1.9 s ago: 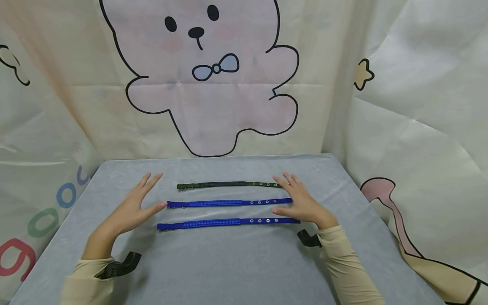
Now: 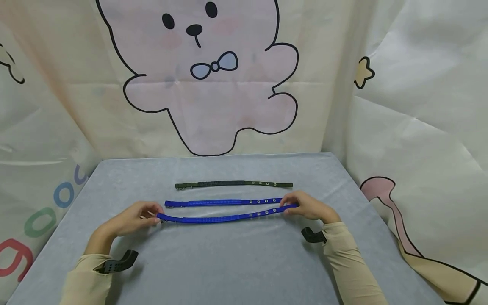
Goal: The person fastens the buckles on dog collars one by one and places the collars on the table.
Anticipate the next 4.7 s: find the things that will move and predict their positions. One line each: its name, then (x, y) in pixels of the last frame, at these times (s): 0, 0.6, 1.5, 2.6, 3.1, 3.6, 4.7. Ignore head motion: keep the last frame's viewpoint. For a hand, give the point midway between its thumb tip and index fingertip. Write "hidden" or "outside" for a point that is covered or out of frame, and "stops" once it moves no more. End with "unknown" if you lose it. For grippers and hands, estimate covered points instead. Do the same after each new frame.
blue dog collar: (226, 219) (225, 212) (223, 205) (223, 219) (224, 221) (222, 223) (218, 240)
left hand: (164, 220) (163, 211) (160, 195) (172, 185) (184, 191) (191, 195) (202, 198)
right hand: (286, 212) (285, 201) (284, 186) (260, 182) (254, 187) (249, 193) (240, 200)

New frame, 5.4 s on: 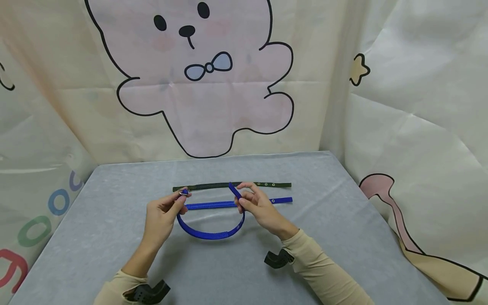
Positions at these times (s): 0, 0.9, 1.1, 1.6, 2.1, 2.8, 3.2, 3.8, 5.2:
blue dog collar: (212, 236) (216, 239) (216, 239) (216, 242) (215, 248) stops
left hand: (190, 195) (212, 214) (214, 216) (216, 218) (220, 222) (214, 216) (217, 217) (220, 219) (220, 223)
right hand: (240, 194) (230, 214) (229, 215) (226, 219) (223, 220) (227, 209) (223, 214) (222, 210) (225, 217)

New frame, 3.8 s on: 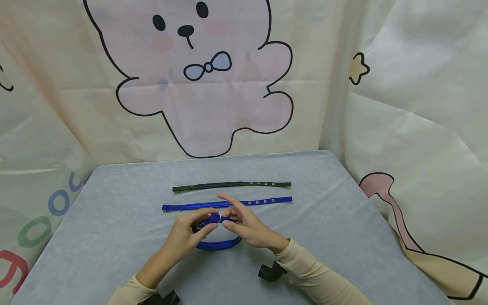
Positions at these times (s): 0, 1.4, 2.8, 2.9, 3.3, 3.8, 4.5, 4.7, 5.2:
blue dog collar: (217, 246) (217, 249) (218, 254) (218, 254) (218, 251) (218, 255) (203, 266) (211, 252) (215, 243)
left hand: (220, 219) (220, 223) (215, 213) (216, 213) (216, 213) (217, 212) (208, 206) (204, 203) (201, 200)
right hand: (222, 210) (225, 216) (230, 208) (230, 207) (231, 208) (232, 206) (226, 230) (231, 215) (232, 203)

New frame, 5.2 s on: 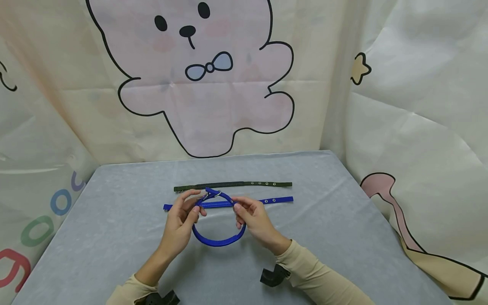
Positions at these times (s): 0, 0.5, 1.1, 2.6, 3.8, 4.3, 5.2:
blue dog collar: (217, 243) (217, 244) (220, 241) (221, 258) (214, 259) (213, 257) (212, 262)
left hand: (203, 200) (200, 200) (203, 203) (219, 215) (209, 208) (212, 209) (216, 212)
right hand: (234, 203) (234, 202) (234, 201) (227, 211) (223, 214) (226, 210) (227, 209)

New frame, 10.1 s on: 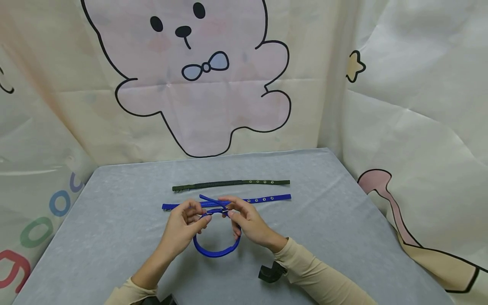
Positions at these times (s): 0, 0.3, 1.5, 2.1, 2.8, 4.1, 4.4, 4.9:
blue dog collar: (213, 254) (213, 254) (207, 258) (204, 256) (205, 258) (212, 248) (216, 245) (212, 235)
left hand: (210, 217) (214, 217) (216, 215) (214, 215) (216, 215) (212, 209) (211, 209) (202, 201)

